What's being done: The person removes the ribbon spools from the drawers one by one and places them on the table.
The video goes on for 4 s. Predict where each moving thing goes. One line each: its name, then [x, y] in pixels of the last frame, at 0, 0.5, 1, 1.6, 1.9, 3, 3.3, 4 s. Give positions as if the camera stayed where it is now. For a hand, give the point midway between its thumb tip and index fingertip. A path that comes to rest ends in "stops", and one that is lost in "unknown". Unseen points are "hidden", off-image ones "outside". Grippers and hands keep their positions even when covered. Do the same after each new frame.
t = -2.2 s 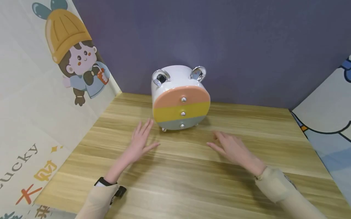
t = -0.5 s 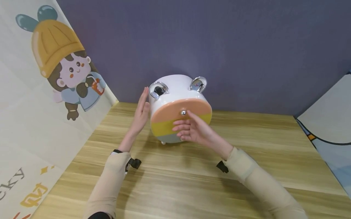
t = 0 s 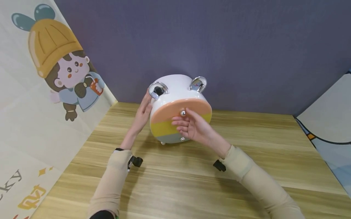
peach-orange drawer with silver knob: [180, 109] [180, 110] [180, 111] [183, 118] [184, 122] [185, 133] [186, 135] [187, 137]
right hand: [182, 114] [182, 112] [183, 112] [187, 123] [188, 130] [192, 146] [194, 151] [191, 162]

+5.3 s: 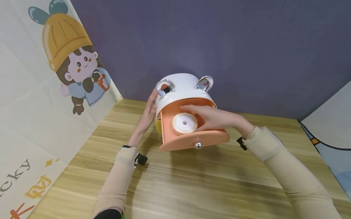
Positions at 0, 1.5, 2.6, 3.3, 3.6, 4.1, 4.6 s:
cream ribbon spool: [185, 123] [189, 113] [237, 120] [249, 137] [245, 145] [224, 157] [208, 163]
right hand: [187, 122] [192, 114] [241, 124] [252, 139] [247, 147] [225, 159] [209, 165]

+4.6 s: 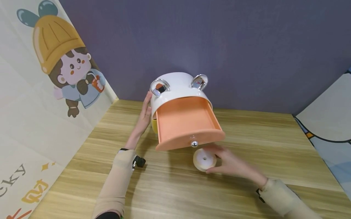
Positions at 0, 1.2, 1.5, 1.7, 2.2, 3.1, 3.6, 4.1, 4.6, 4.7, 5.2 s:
cream ribbon spool: [205, 159] [179, 161] stops
right hand: [205, 161] [180, 163] [180, 165] [180, 165] [181, 164] [189, 153] [193, 150] [192, 147] [192, 142] [192, 140] [191, 135]

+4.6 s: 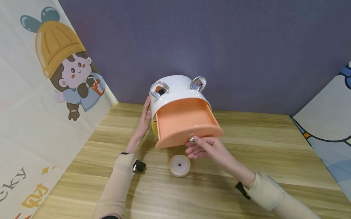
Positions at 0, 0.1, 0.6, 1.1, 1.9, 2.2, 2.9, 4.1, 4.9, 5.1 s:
peach-orange drawer with silver knob: [187, 126] [187, 125] [186, 122] [185, 119] [182, 113] [181, 112] [180, 109] [184, 108] stops
yellow drawer with silver knob: [155, 128] [155, 128] [155, 128] [155, 128] [155, 128] [155, 128] [155, 128] [155, 128] [184, 123] [184, 123]
right hand: [191, 143] [191, 141] [190, 136] [188, 130] [184, 120] [183, 118] [182, 114] [188, 127] [185, 126] [184, 126]

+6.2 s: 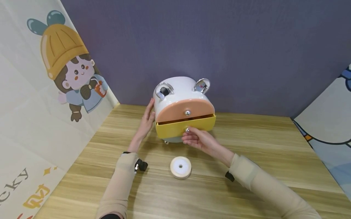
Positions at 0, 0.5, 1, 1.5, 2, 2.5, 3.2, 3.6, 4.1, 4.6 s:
yellow drawer with silver knob: [186, 127] [188, 130] [188, 132] [190, 134] [191, 137] [192, 139] [193, 140] stops
right hand: [187, 131] [189, 135] [190, 140] [191, 144] [193, 149] [196, 152] [199, 156] [198, 158] [196, 172] [177, 139]

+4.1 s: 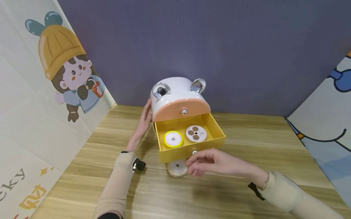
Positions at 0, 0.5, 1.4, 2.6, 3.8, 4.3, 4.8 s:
yellow ribbon spool: [173, 139] [173, 139] [171, 140] [180, 133] [214, 162] [221, 173] [216, 177]
right hand: [192, 169] [174, 137] [171, 140] [180, 136] [213, 164] [220, 177] [215, 179]

